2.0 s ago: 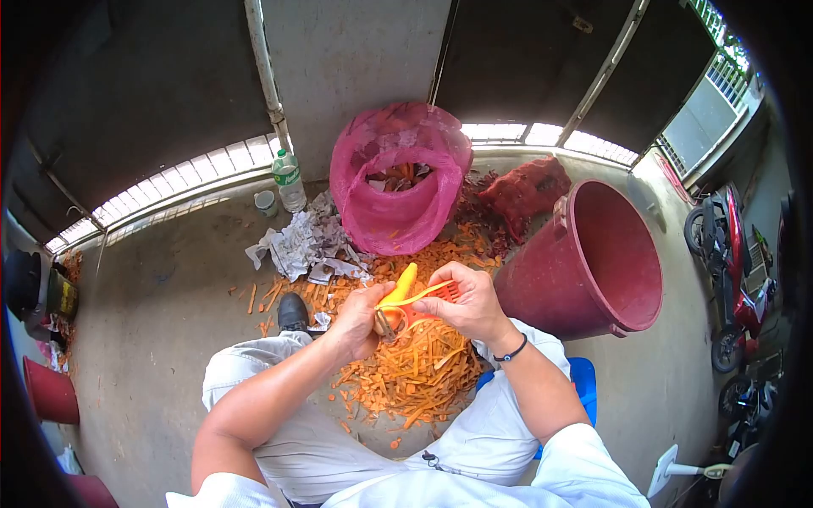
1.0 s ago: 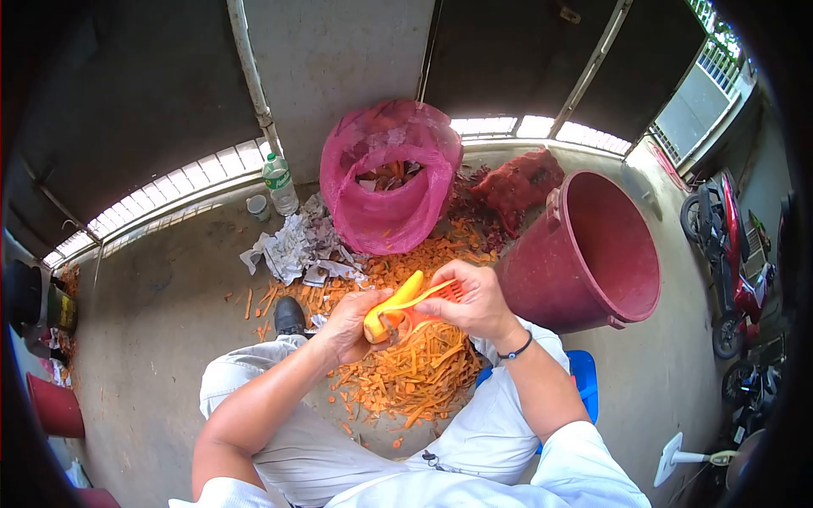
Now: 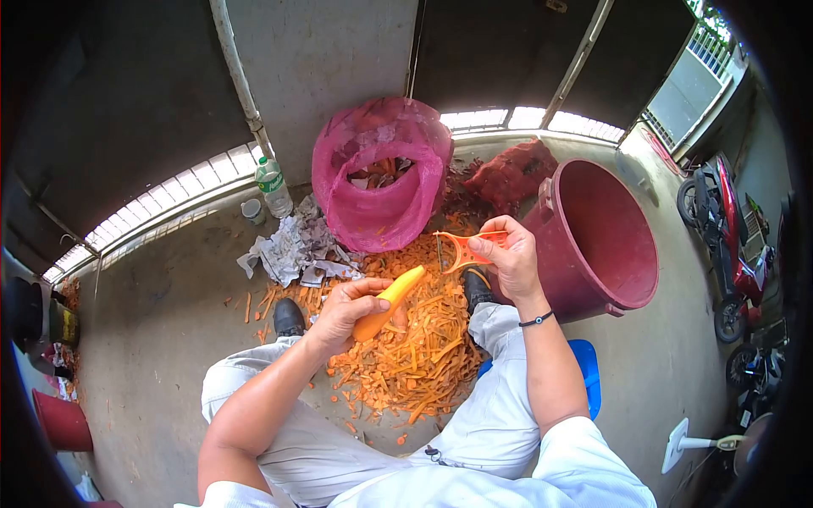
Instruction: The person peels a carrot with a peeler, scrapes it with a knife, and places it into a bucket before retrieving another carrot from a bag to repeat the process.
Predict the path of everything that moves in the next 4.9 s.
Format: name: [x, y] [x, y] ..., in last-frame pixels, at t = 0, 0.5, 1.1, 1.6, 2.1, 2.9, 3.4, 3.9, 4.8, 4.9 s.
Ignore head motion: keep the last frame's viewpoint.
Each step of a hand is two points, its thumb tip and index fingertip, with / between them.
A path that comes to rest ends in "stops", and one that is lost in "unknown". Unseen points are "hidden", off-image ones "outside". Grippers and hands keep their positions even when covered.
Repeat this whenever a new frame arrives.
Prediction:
peeled carrot: [390, 302] [384, 288] [331, 279] [320, 277] [328, 276] [329, 280] [324, 286] [326, 284] [382, 319] [389, 322]
orange Y-shaped peeler: [466, 248] [452, 324] [381, 304] [401, 294] [393, 301] [397, 299] [426, 286] [571, 329] [571, 402] [571, 402]
left hand: [384, 300]/[395, 288] [368, 280]/[387, 274] [325, 247]/[329, 252] [309, 250]/[311, 259] [301, 231]/[318, 252] [293, 233]/[310, 257] [295, 234]/[303, 253] [300, 224]/[333, 242] [387, 298]/[406, 290] [399, 310]/[409, 285]
right hand: [476, 241]/[485, 231] [473, 285]/[480, 280] [417, 276]/[430, 267] [422, 274]/[432, 267] [403, 287]/[416, 277] [403, 283]/[417, 275] [422, 272]/[431, 266] [580, 320]/[580, 323] [578, 388]/[585, 382] [574, 390]/[582, 380]

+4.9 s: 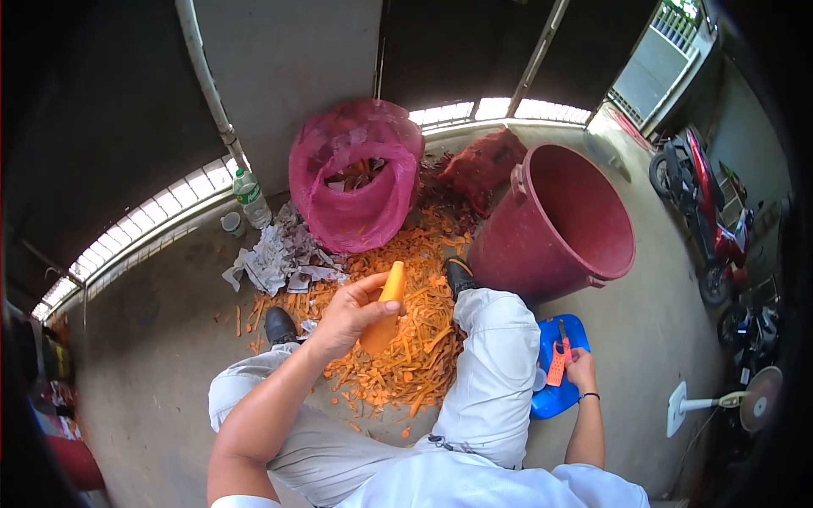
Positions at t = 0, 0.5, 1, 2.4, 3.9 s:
peeled carrot: [385, 310] [402, 333] [400, 349] stops
knife with pink-red handle: [567, 345] [558, 321] [436, 323] [447, 325] [456, 309]
left hand: [394, 296]/[399, 273] [409, 312]/[417, 307] [413, 332]/[418, 322] [409, 340]/[404, 328] [406, 344]/[416, 335]
right hand: [567, 362]/[573, 352] [559, 330]/[561, 321] [447, 339]/[458, 312] [462, 339]/[451, 324] [464, 325]/[459, 313]

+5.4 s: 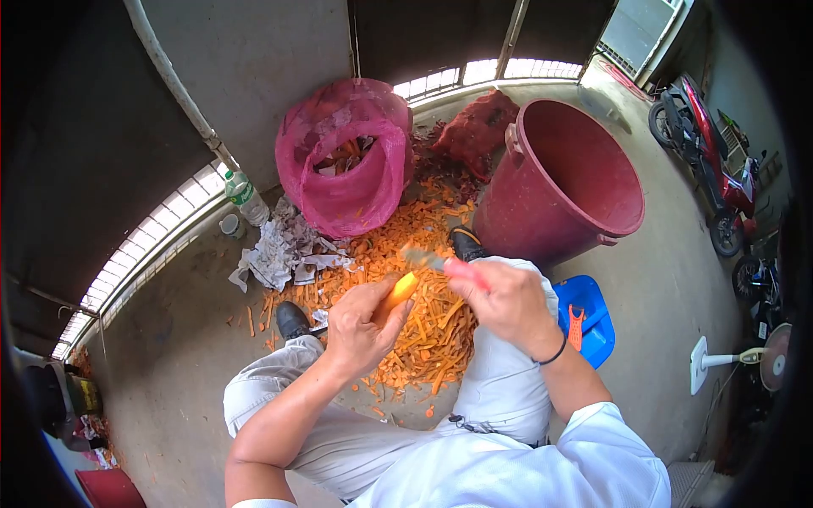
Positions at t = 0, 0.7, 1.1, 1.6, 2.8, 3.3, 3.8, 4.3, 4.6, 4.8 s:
peeled carrot: [395, 296] [408, 298] [393, 255] [367, 291] [388, 307] [388, 308] [391, 299] [396, 305] [390, 306] [389, 307]
knife with pink-red handle: [447, 265] [436, 277] [471, 250] [464, 227] [432, 303] [456, 236] [450, 278] [429, 313] [433, 304] [442, 277]
left hand: [405, 305]/[397, 284] [408, 313]/[406, 284] [363, 264]/[372, 248] [357, 281]/[372, 250] [408, 328]/[399, 317] [409, 332]/[408, 313] [413, 308]/[383, 288] [416, 323]/[388, 295] [411, 315]/[382, 293] [410, 312]/[378, 292]
right hand: [455, 285]/[470, 274] [421, 296]/[421, 291] [442, 274]/[437, 266] [476, 232]/[456, 237] [447, 317]/[464, 301] [472, 250]/[478, 251] [455, 295]/[459, 277] [441, 326]/[455, 305] [448, 313]/[452, 298] [449, 297]/[451, 282]

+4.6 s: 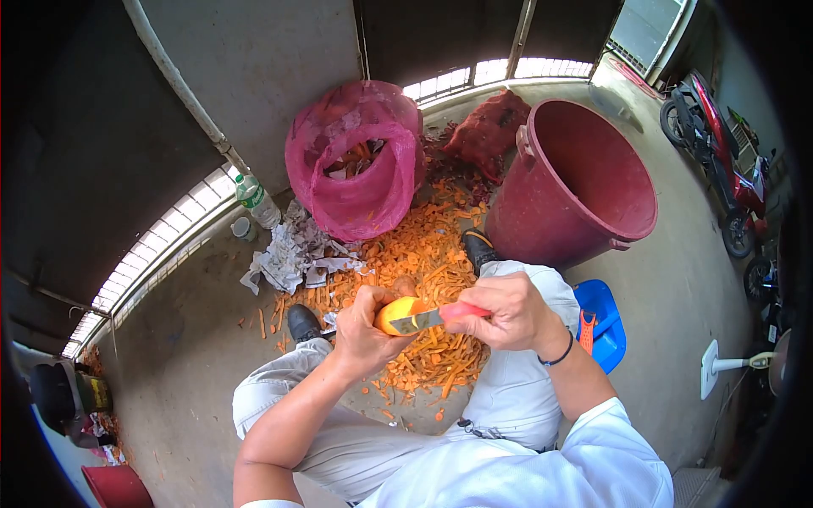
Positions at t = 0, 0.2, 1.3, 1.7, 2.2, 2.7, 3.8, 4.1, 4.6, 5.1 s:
peeled carrot: [398, 315] [396, 317] [415, 306] [415, 303] [402, 294] [400, 298] [401, 288] [402, 292] [403, 291] [405, 299]
knife with pink-red handle: [440, 315] [450, 287] [476, 248] [469, 267] [442, 273] [421, 299] [420, 308] [419, 315] [426, 314] [436, 269]
left hand: [419, 324]/[389, 302] [417, 321]/[385, 301] [415, 330]/[407, 291] [426, 331]/[415, 293] [423, 317]/[403, 280] [429, 326]/[410, 292] [414, 333]/[407, 275] [413, 339]/[406, 277] [416, 343]/[413, 277] [413, 346]/[413, 276]
right hand: [455, 324]/[460, 309] [456, 308]/[459, 292] [443, 278]/[466, 252] [440, 283]/[440, 275] [452, 276]/[458, 272] [435, 308]/[455, 300] [431, 319]/[448, 309] [431, 327]/[447, 317] [437, 326]/[458, 317] [446, 286]/[470, 281]

